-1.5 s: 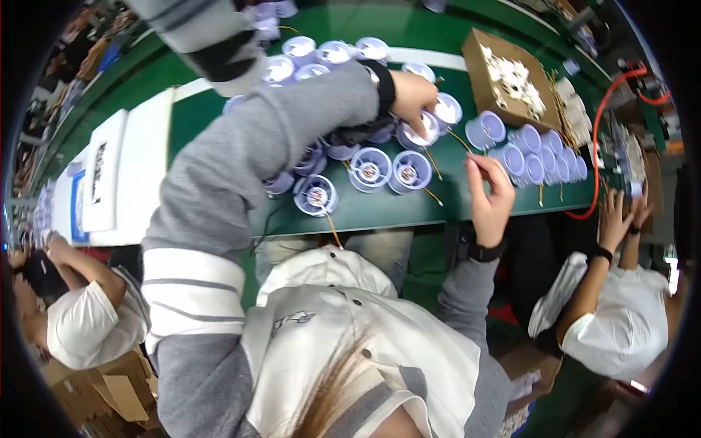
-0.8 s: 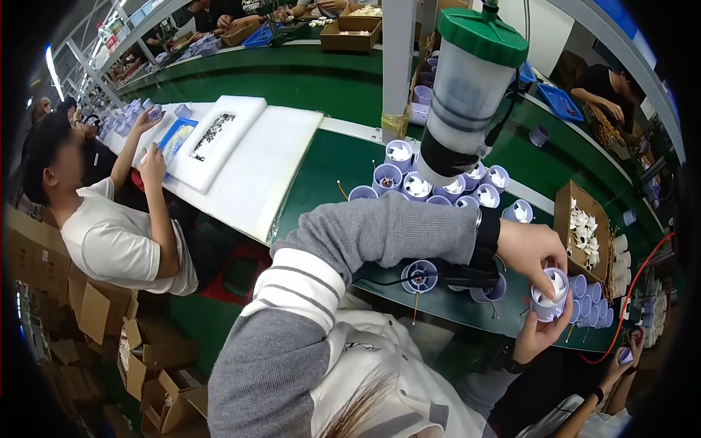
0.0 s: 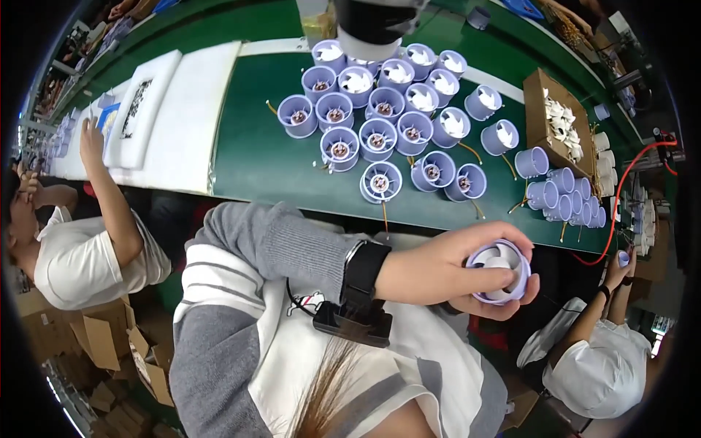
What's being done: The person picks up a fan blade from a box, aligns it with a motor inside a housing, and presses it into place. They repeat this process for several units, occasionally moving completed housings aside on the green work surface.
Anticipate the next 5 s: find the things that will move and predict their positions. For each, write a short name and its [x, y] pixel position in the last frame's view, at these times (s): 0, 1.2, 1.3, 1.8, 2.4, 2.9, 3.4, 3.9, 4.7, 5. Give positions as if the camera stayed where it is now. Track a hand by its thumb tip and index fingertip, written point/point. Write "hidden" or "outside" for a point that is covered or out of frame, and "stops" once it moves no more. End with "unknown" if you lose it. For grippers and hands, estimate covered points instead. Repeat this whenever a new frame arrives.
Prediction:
purple fan housing with white blade: [498, 272] [445, 244] [442, 237] [537, 205] [482, 162] stops
white fan blade: hidden hidden hidden hidden hidden hidden hidden hidden [657, 181] [498, 290]
left hand: [516, 287]/[536, 260] [457, 271]/[472, 206] [454, 258]/[462, 194] [420, 258]/[441, 187] [383, 250]/[390, 222] [569, 144]/[569, 134] [530, 142]/[540, 140] [533, 149]/[543, 154] [655, 202]/[657, 184] [496, 318]/[532, 301]
right hand: [473, 291]/[517, 295] [435, 243]/[484, 222] [420, 235]/[470, 204] [509, 214]/[562, 198] [523, 200]/[538, 176] [503, 220]/[507, 215] [497, 221]/[501, 213] [496, 220]/[500, 213] [506, 221]/[514, 215] [495, 285]/[517, 257]

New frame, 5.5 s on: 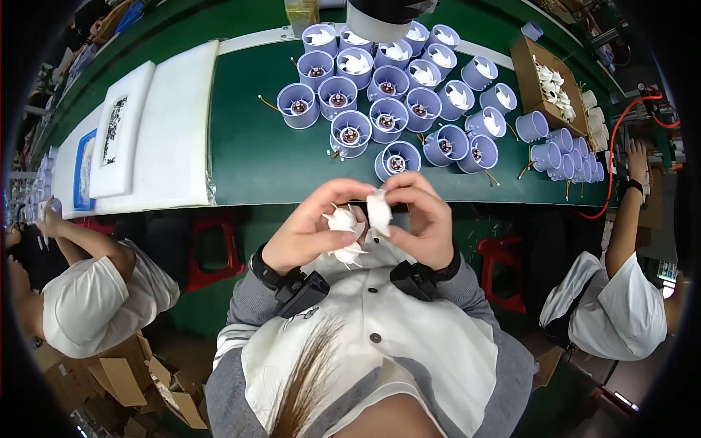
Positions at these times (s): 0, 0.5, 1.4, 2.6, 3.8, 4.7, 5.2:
white fan blade: [379, 211] [399, 163] [388, 154] stops
white fan blade: [348, 251] [344, 217] [390, 183] [448, 148] [450, 137] stops
white fan blade: [342, 222] [331, 192] [364, 171] [371, 153] [416, 167] [501, 153] [482, 149]
left hand: [354, 235]/[362, 203] [344, 200]/[351, 186] [375, 173]/[396, 160] [368, 157]/[383, 133] [403, 175]/[418, 147] [437, 186]/[450, 169] [417, 176]/[432, 169]
right hand: [378, 233]/[375, 202] [416, 173]/[407, 152] [393, 211]/[388, 183] [457, 152]/[454, 138] [438, 183]/[430, 151] [508, 170]/[508, 138] [487, 158]/[486, 150]

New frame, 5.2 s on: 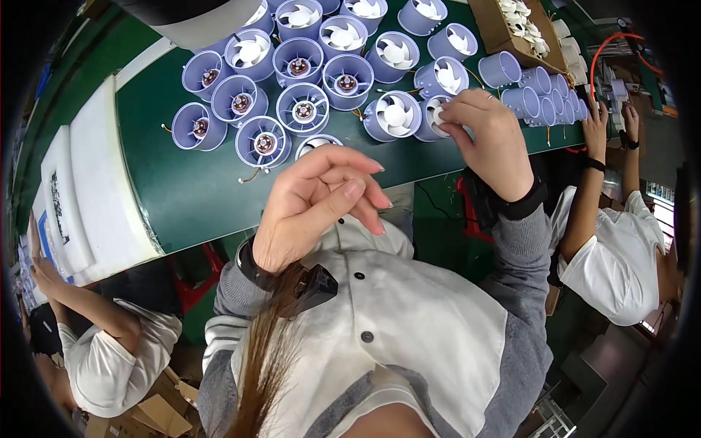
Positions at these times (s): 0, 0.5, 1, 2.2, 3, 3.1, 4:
white fan blade: hidden hidden hidden [486, 122] [354, 116] [346, 107] [321, 107]
white fan blade: hidden hidden hidden [447, 138] [235, 216] [232, 214] [230, 212]
white fan blade: hidden hidden hidden [457, 188] [212, 225] [211, 223] [215, 215]
left hand: [354, 185]/[374, 167] [278, 197]/[298, 171] [189, 186]/[205, 168] [370, 123]/[424, 125] [195, 203]/[223, 194] [191, 203]/[217, 193] [203, 195]/[224, 187]
right hand: [450, 120]/[447, 112] [486, 90]/[489, 80] [501, 31]/outside [442, 198]/[460, 138] [352, 137]/[343, 92] [346, 124]/[331, 87] [335, 111]/[310, 97]

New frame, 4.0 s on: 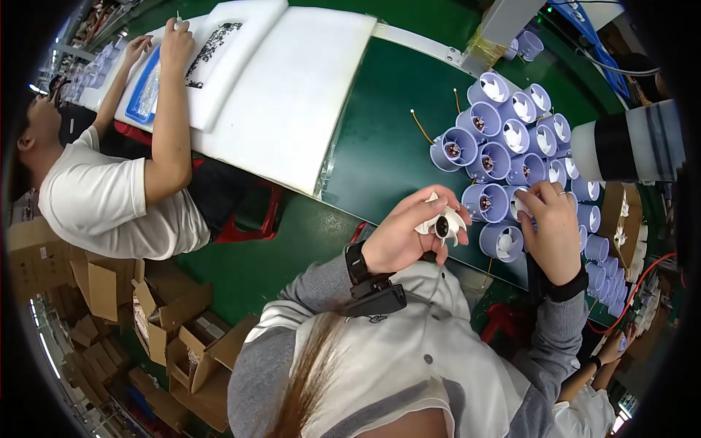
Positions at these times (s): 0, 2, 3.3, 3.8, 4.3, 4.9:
white fan blade: [447, 226] [443, 222] [473, 218] [477, 221] [488, 201] [486, 201]
white fan blade: [429, 217] [438, 213] [460, 210] [456, 217] [410, 184] [444, 184]
left hand: [438, 198]/[453, 206] [424, 190]/[444, 200] [431, 172]/[466, 191] [428, 180]/[460, 201] [364, 151]/[417, 169] [427, 182]/[438, 159]
right hand: [526, 215]/[523, 196] [521, 209]/[516, 191] [486, 234]/[491, 215] [494, 235]/[497, 214] [498, 211]/[491, 192] [492, 207]/[491, 199]

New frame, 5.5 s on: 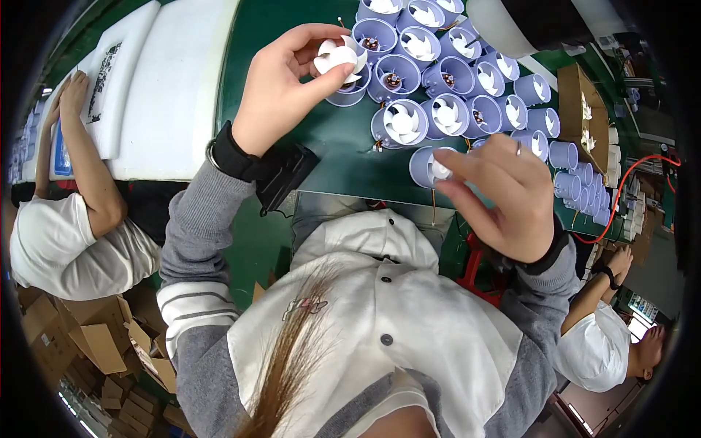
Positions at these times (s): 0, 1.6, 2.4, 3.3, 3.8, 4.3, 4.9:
white fan blade: [341, 61] [330, 82] hidden [351, 80] stops
white fan blade: hidden hidden hidden [556, 195] [540, 175] [540, 179] [473, 70]
hanging translucent cylinder with green lid: [542, 24] [542, 24] [521, 7] outside outside outside outside
left hand: [347, 74]/[342, 30] [348, 112]/[345, 56] unknown
right hand: [454, 179]/[443, 155] [351, 115]/[353, 102] [570, 140]/[573, 127] [555, 204]/[560, 187] [535, 192]/[541, 176] [544, 189]/[548, 173] [484, 93]/[475, 62]

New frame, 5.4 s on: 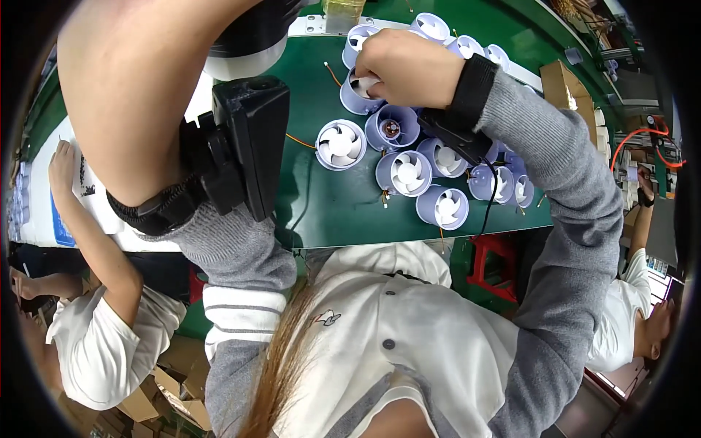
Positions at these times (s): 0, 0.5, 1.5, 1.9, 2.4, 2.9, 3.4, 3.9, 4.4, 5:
white fan blade: hidden hidden [549, 189] [535, 190] [564, 188] [474, 170] [392, 123] [394, 119] [388, 118] [430, 131]
hanging translucent cylinder with green lid: [246, 38] outside outside outside outside outside hidden hidden hidden outside
right hand: [375, 83]/[368, 72] [529, 86]/[526, 80] [543, 198]/[552, 178] [531, 199]/[536, 185] [553, 198]/[559, 180] [461, 163]/[454, 131] [397, 115]/[393, 104] [398, 112]/[394, 96] [387, 119]/[391, 108] [580, 129]/[581, 123]

